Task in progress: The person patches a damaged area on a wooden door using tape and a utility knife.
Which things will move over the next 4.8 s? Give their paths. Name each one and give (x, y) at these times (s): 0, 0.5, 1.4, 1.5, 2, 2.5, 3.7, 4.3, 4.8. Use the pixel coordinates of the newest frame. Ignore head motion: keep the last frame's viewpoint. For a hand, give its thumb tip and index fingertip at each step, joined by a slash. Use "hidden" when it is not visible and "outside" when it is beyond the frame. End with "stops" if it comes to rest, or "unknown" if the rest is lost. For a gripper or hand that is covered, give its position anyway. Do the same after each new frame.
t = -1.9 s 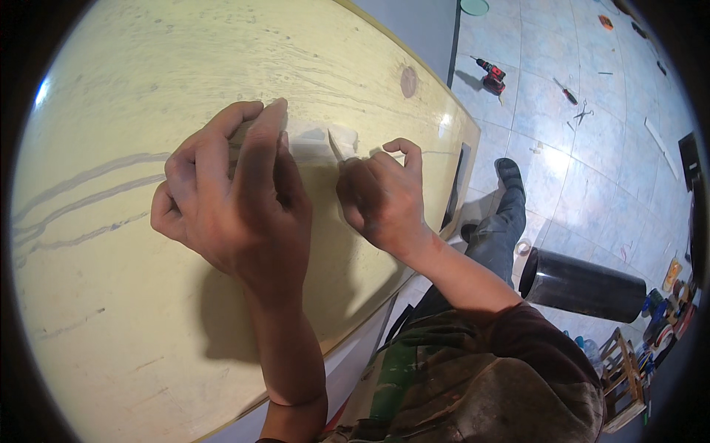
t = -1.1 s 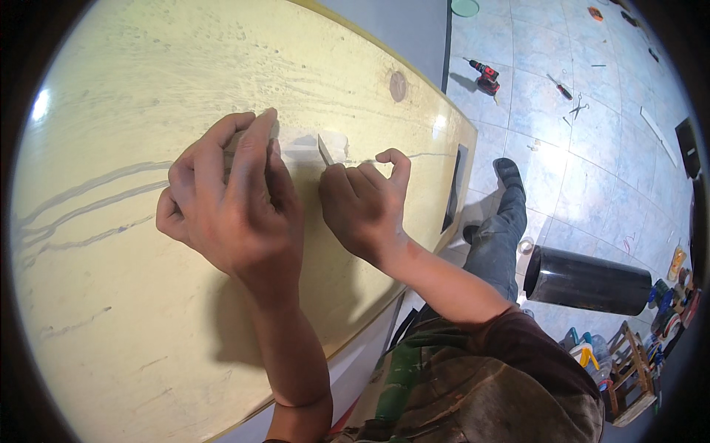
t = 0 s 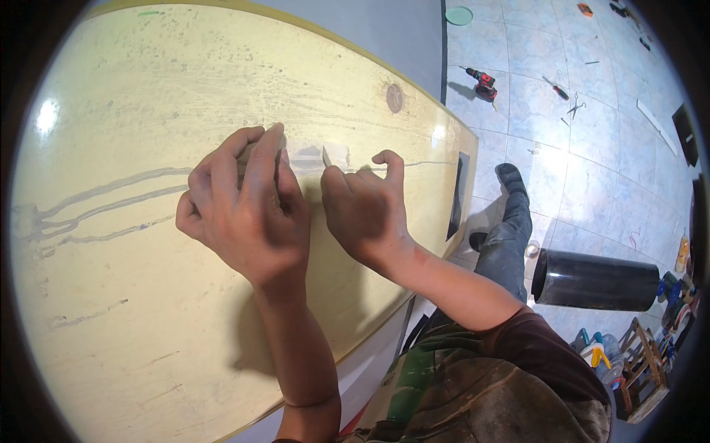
utility knife blade: (284, 155) (284, 159) (325, 298) (320, 303) (337, 306) (336, 308) (343, 304) (389, 303) (403, 313)
piece of off-white masking tape: (332, 157) (329, 163) (334, 201) (350, 141) (345, 154) (342, 152) (315, 180) (403, 266) (354, 213)
left hand: (278, 157)/(279, 129) (278, 163)/(281, 133) (320, 294)/(314, 296) (314, 304)/(308, 303) (332, 303)/(322, 305) (334, 303)/(321, 304) (336, 300)/(327, 303) (381, 308)/(372, 304) (397, 321)/(391, 318)
right hand: (338, 189)/(339, 195) (348, 195)/(348, 197) (349, 222)/(346, 200) (347, 162)/(354, 146) (335, 149)/(346, 150) (336, 150)/(348, 147) (351, 207)/(358, 201) (378, 267)/(378, 262) (403, 277)/(356, 259)

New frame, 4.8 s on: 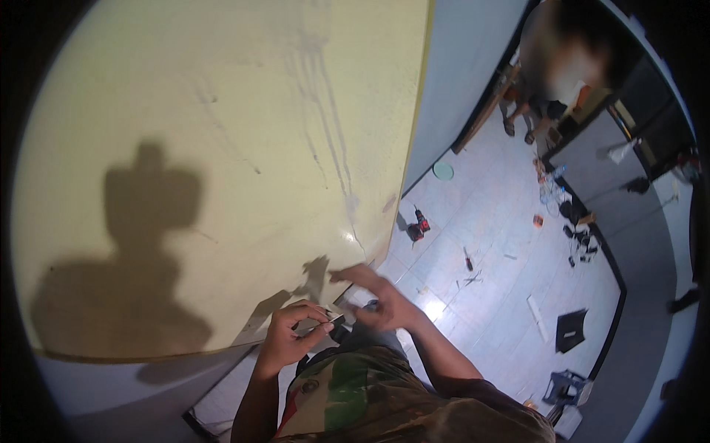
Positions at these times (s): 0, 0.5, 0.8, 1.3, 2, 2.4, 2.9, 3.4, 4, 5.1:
utility knife blade: (336, 321) (309, 333) (322, 346) (328, 349) (339, 347) (340, 346) (344, 349) (348, 340) (352, 338) (353, 337)
piece of off-white masking tape: (355, 247) (352, 202) (354, 200) (360, 198) (353, 199) (356, 199) (351, 199) (350, 201) (348, 204) (345, 225)
left hand: (328, 326)/(325, 321) (310, 340)/(307, 338) (324, 352)/(319, 350) (329, 356)/(327, 354) (340, 353)/(336, 350) (340, 353)/(337, 351) (344, 355)/(341, 352) (347, 347)/(345, 344) (351, 347)/(348, 343) (352, 344)/(348, 342)
right hand: (356, 297)/(341, 270) (354, 203)/(358, 195) (354, 201)/(358, 196) (360, 205)/(367, 196) (349, 202)/(353, 197) (354, 208)/(362, 198) (352, 201)/(354, 196) (352, 205)/(358, 195) (346, 209)/(350, 201) (349, 237)/(349, 229)

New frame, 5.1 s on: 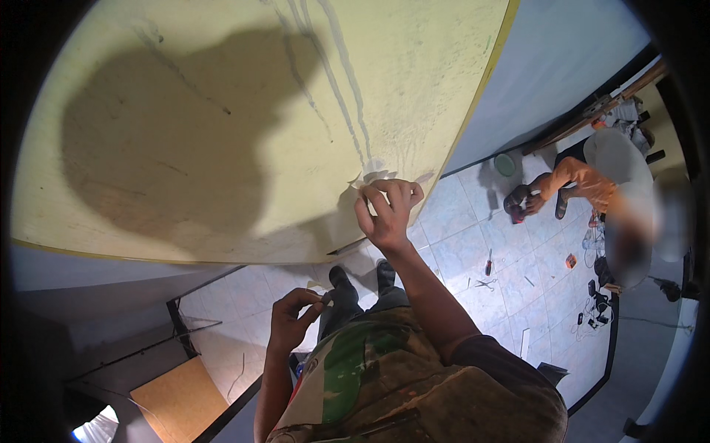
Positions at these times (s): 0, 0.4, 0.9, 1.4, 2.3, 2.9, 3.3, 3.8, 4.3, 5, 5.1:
utility knife blade: (326, 299) (325, 299) (328, 299) (327, 301) (328, 306) (336, 297) (381, 284) (415, 299) (456, 323) (542, 331) (549, 328)
piece of off-white masking tape: (361, 186) (372, 194) (384, 196) (391, 200) (378, 185) (416, 207) (501, 256) (496, 374) hidden hidden hidden
left hand: (322, 306)/(319, 302) (321, 306)/(319, 301) (325, 306)/(322, 301) (324, 308)/(322, 304) (324, 312)/(322, 309) (332, 304)/(331, 301) (373, 288)/(372, 282) (407, 295)/(408, 293) (449, 324)/(448, 322) (545, 331)/(540, 330) (552, 328)/(547, 327)
right hand: (361, 200)/(362, 191) (374, 209)/(376, 201) (396, 205)/(397, 202) (406, 213)/(410, 214) (372, 182)/(389, 190) (410, 206)/(417, 202) (496, 252)/(496, 250) (498, 374)/(496, 367) (501, 401)/(495, 399) (576, 371)/(576, 366) (573, 373)/(572, 367)

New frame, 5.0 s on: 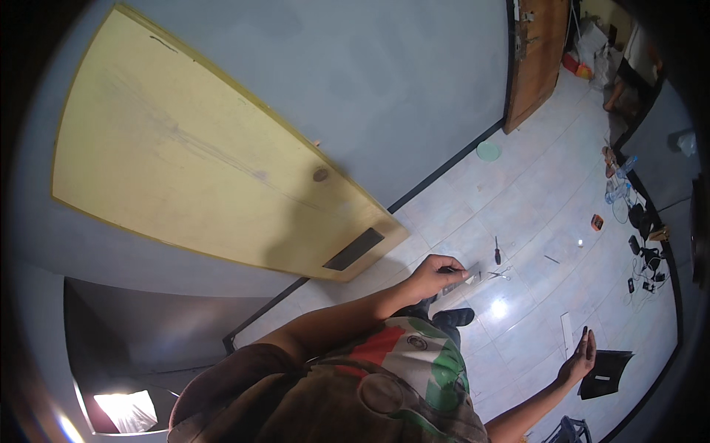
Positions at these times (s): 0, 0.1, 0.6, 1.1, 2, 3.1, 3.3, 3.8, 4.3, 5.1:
utility knife blade: (466, 276) (477, 272) (551, 282) (584, 285) (558, 347) (573, 406) (592, 392) (593, 386) (584, 395) (570, 423)
piece of off-white masking tape: hidden hidden hidden (583, 293) (574, 348) (616, 374) (632, 356) (638, 338) (638, 341) (637, 350)
left hand: (467, 275)/(465, 277) (479, 270)/(477, 272) (554, 280)/(554, 283) (589, 280)/(587, 286) (554, 352)/(564, 348) (573, 408)/(577, 397) (592, 394)/(595, 383) (594, 387)/(596, 376) (587, 398)/(584, 389) (569, 423)/(569, 418)
right hand: (588, 337)/(590, 331) (586, 341)/(588, 334) (575, 351)/(572, 349) (585, 288)/(581, 282) (574, 352)/(571, 350) (618, 374)/(617, 372) (636, 356)/(632, 356) (641, 338)/(637, 336) (644, 339)/(639, 336) (643, 349)/(640, 347)

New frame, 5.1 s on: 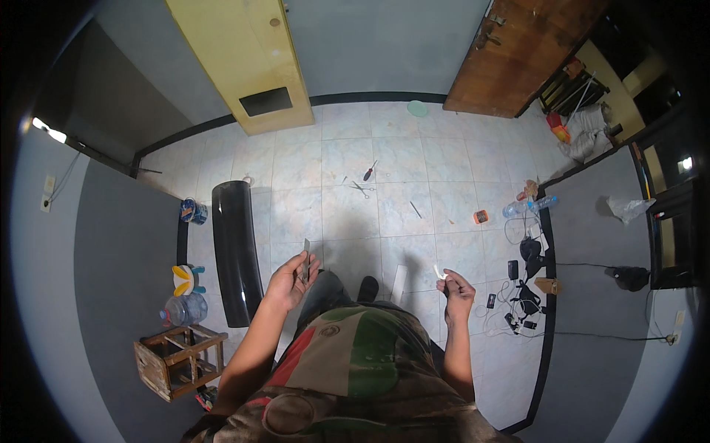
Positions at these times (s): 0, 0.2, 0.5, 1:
utility knife blade: (306, 260) (313, 254) (324, 251) (347, 254)
piece of off-white masking tape: (439, 272) (450, 278) (457, 271) hidden
left hand: (303, 253)/(308, 255) (309, 247)/(314, 248) (319, 245)/(324, 246) (345, 246)/(350, 249)
right hand: (449, 278)/(445, 272) (458, 267)/(455, 264) (463, 251)/(454, 255) (475, 254)/(476, 249)

